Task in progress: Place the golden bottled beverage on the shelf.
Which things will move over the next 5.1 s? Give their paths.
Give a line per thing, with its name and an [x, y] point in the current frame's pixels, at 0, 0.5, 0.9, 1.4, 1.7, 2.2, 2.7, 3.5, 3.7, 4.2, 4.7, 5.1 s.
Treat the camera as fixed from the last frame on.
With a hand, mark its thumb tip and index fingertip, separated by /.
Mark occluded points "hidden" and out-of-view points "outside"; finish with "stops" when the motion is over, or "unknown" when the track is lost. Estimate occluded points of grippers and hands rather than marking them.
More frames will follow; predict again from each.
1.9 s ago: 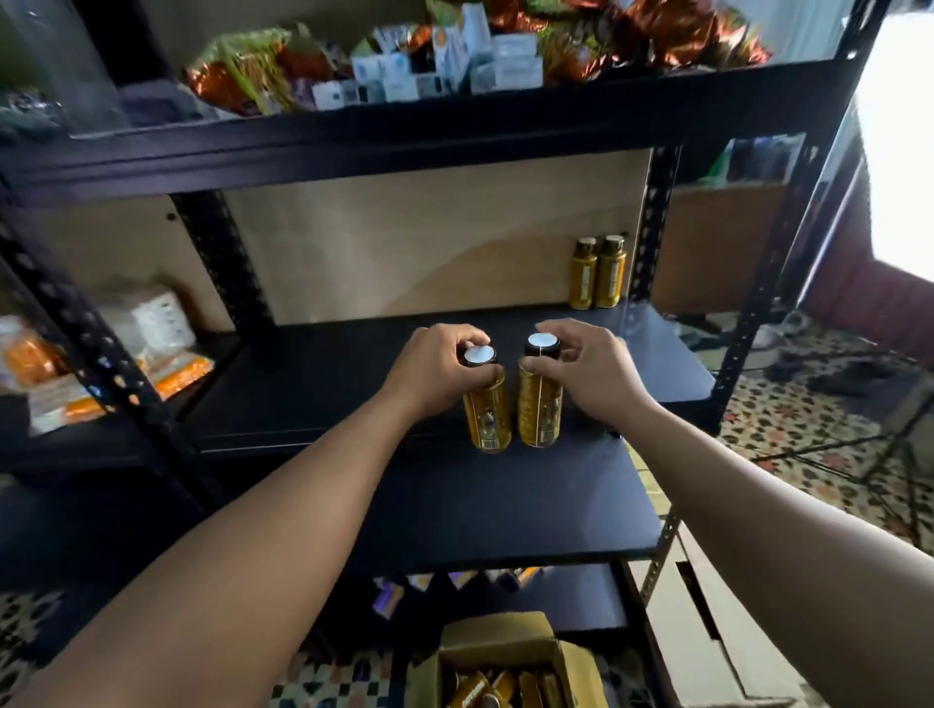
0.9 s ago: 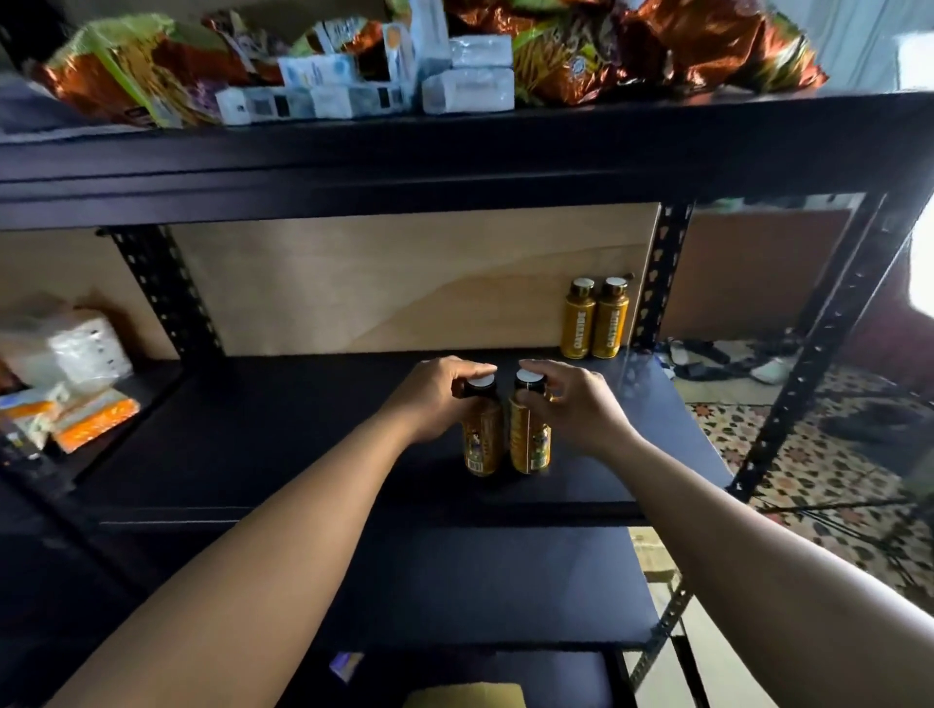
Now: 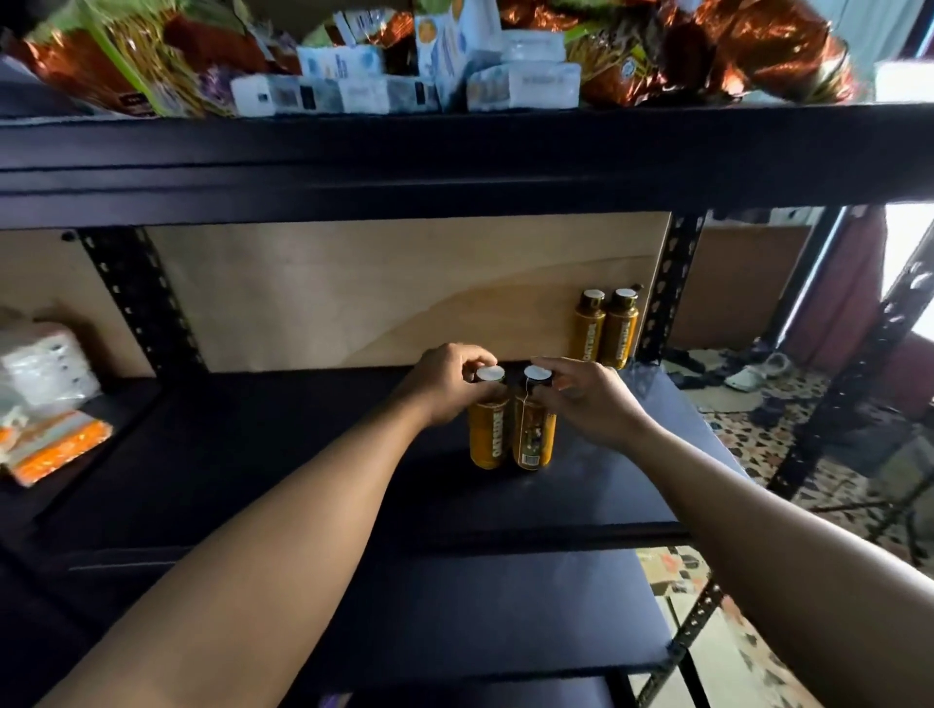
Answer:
golden Oatside bottle: [489, 420] [492, 419] [495, 419] [500, 416] [502, 414] [502, 406] [511, 377] [469, 336] stops
golden Oatside bottle: [534, 420] [540, 417] [539, 417] [542, 411] [540, 410] [543, 403] [549, 376] [502, 335] stops
left hand: [505, 385]/[497, 360] [495, 381]/[499, 356] [503, 385]/[501, 355] [514, 400]/[502, 354] [504, 420]/[493, 358] [514, 437]/[486, 409] [521, 406]/[491, 372] [477, 359]/[454, 333] [472, 358]/[451, 329] [473, 360]/[454, 329] [470, 360]/[453, 336] [472, 362]/[439, 333]
right hand: [533, 390]/[532, 363] [522, 386]/[536, 367] [533, 388]/[535, 353] [542, 396]/[547, 345] [540, 405]/[547, 347] [538, 436]/[561, 390] [541, 405]/[564, 366] [497, 361]/[513, 333] [495, 358]/[511, 329] [492, 362]/[509, 334] [491, 362]/[507, 337] [494, 361]/[517, 334]

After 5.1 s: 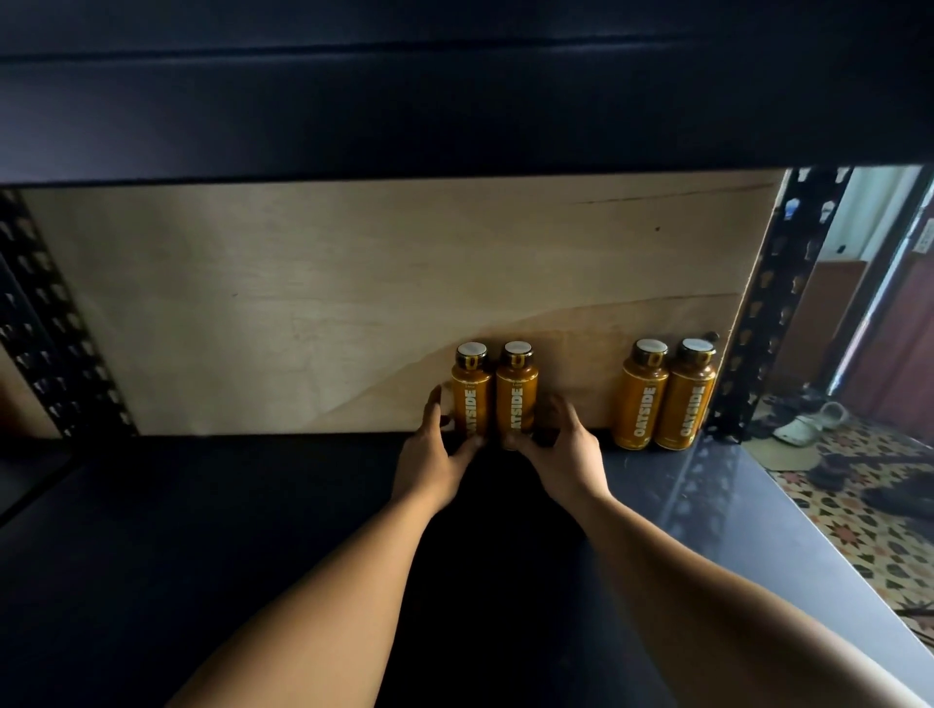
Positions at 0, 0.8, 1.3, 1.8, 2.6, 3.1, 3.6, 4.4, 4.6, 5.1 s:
left hand: [479, 434]/[436, 392] [477, 688]/[470, 658] outside outside outside outside outside outside outside outside
right hand: [509, 434]/[541, 396] [501, 703]/[521, 644] outside outside outside outside outside outside outside outside

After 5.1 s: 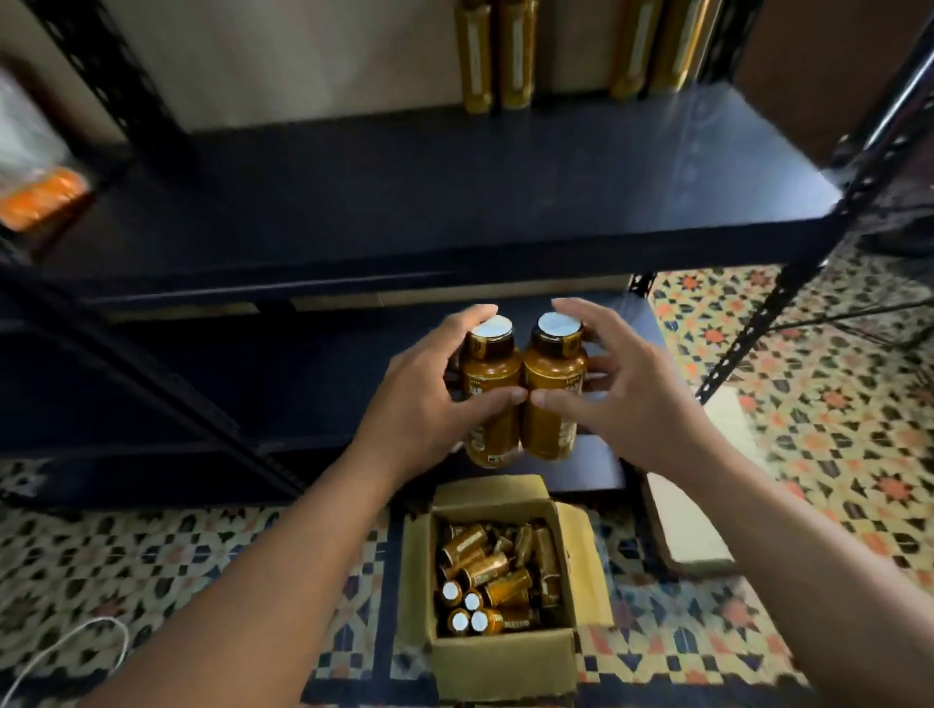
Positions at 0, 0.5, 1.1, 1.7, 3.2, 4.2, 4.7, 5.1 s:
golden Oatside bottle: [492, 391] [463, 176] [397, 178] [399, 176] [383, 156] [371, 151] [363, 140] [369, 143]
golden Oatside bottle: [553, 387] [548, 159] [462, 164] [455, 165] [434, 141] [417, 138] stops
left hand: [521, 391]/[491, 305] [512, 119]/outside [399, 131]/[366, 53] [390, 203]/[370, 136] [365, 70]/[360, 38] [350, 75]/[343, 44] [358, 156]/[299, 72] [372, 178]/[309, 91]
right hand: [536, 401]/[553, 303] [527, 117]/outside [428, 143]/[446, 48] [440, 205]/[464, 122] [413, 64]/[413, 23] [399, 60]/[394, 27] [405, 164]/[436, 72] [407, 173]/[435, 69]

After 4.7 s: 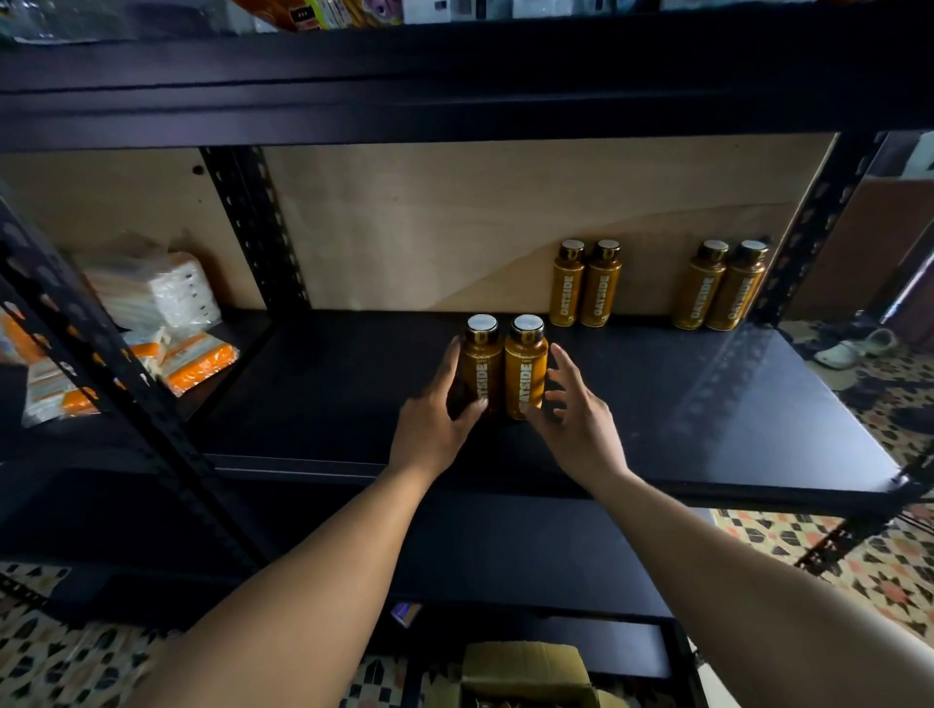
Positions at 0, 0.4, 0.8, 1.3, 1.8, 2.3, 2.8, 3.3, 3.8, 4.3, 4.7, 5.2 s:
golden Oatside bottle: [482, 366] [483, 363] [477, 351] [455, 327] [441, 298] [440, 284] stops
golden Oatside bottle: [525, 366] [526, 363] [520, 353] [494, 326] [474, 297] [473, 283] [474, 282] [475, 282] [470, 281] stops
left hand: [489, 397]/[454, 335] [492, 408]/[458, 346] [485, 391]/[452, 326] [463, 362]/[434, 303] [445, 327]/[423, 277] [449, 311]/[421, 259] [447, 310]/[423, 264] [447, 309]/[422, 261] [442, 309]/[417, 263] [443, 314]/[413, 266] [441, 381]/[429, 346] [494, 698]/[478, 658]
right hand: [524, 405]/[558, 341] [520, 404]/[556, 336] [514, 390]/[546, 327] [488, 360]/[517, 300] [465, 322]/[490, 270] [469, 308]/[493, 261] [467, 308]/[488, 269] [470, 308]/[491, 269] [463, 307]/[485, 278] [463, 311]/[496, 265] [464, 384]/[480, 352] outside

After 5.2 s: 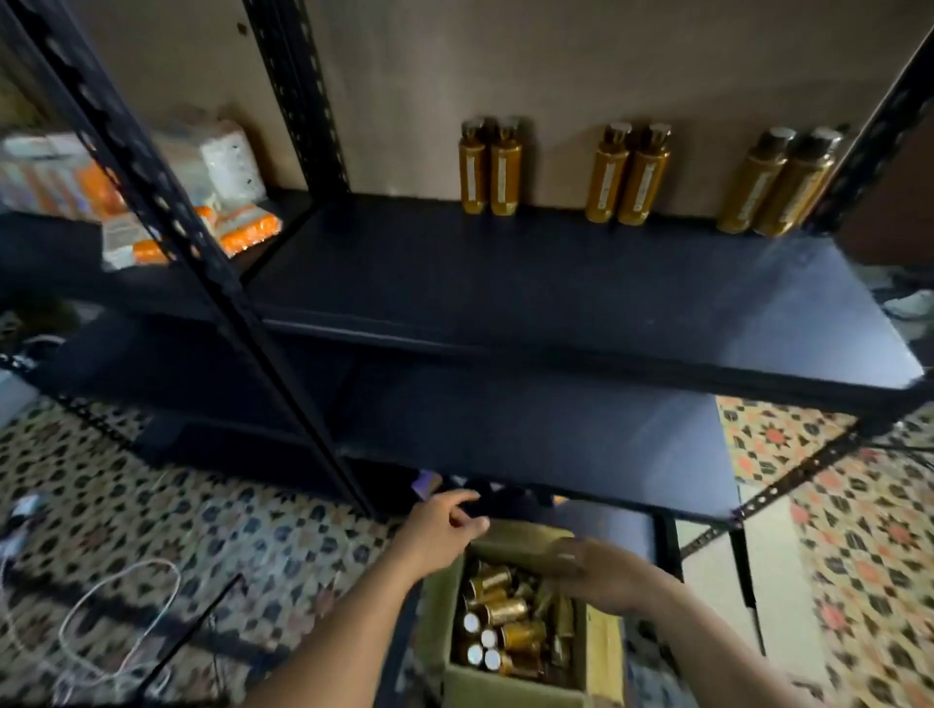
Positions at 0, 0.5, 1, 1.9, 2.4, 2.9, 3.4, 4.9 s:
golden Oatside bottle: [502, 612] [502, 612] [502, 612] [519, 607] [515, 602] [514, 609] [513, 605] [563, 501]
golden Oatside bottle: [522, 634] [522, 634] [522, 634] [520, 632] [522, 626] [523, 628] [523, 625] [617, 497]
left hand: [489, 519]/[479, 495] [489, 692]/[479, 665] [489, 639]/[488, 622] [521, 613]/[527, 585] [516, 611]/[526, 572] [514, 620]/[523, 582] [508, 618]/[521, 586] [586, 476]/[567, 426]
right hand: [543, 580]/[537, 550] [555, 687]/[555, 667] [519, 648]/[521, 644] [542, 620]/[561, 613] [533, 611]/[544, 598] [536, 614]/[546, 602] [530, 615]/[538, 600] [600, 479]/[622, 423]

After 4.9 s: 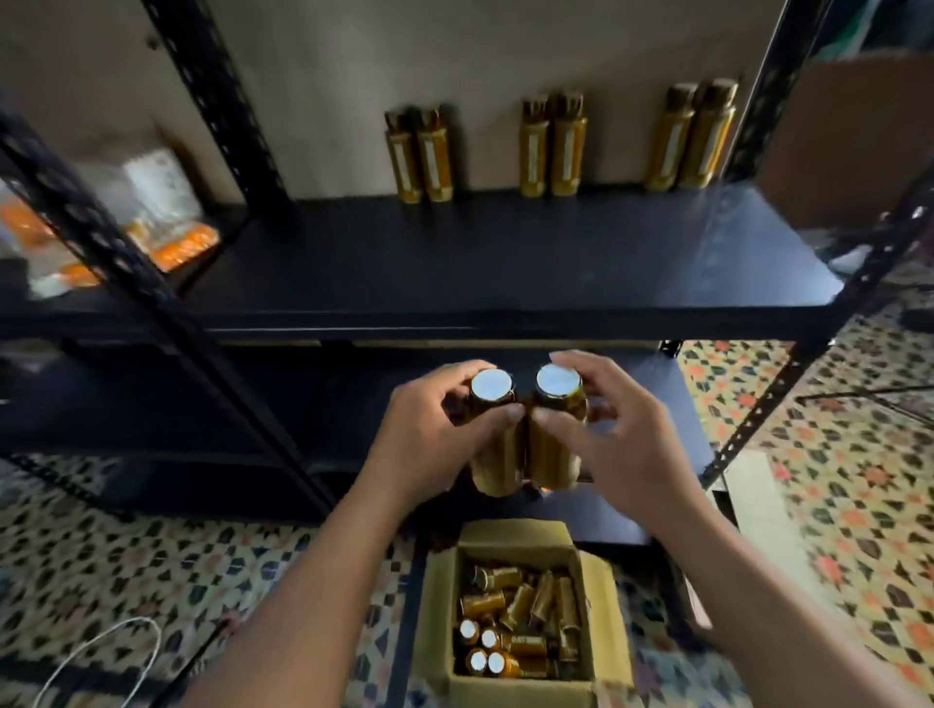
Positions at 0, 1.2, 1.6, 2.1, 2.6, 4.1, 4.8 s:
golden Oatside bottle: [495, 432] [307, 229] [305, 231] [292, 230] [290, 227] [288, 225] [274, 192]
golden Oatside bottle: [555, 428] [367, 235] [354, 231] [351, 230] [345, 230] [338, 226] [316, 196]
left hand: [520, 409]/[502, 370] [323, 195]/[318, 191] [312, 193]/[295, 167] [286, 193]/[296, 169] [292, 193]/[297, 169] [285, 189]/[287, 163] [269, 159]/[272, 139]
right hand: [538, 415]/[553, 357] [341, 200]/[351, 166] [332, 188]/[337, 154] [322, 188]/[332, 164] [324, 186]/[329, 158] [319, 189]/[325, 157] [296, 159]/[302, 136]

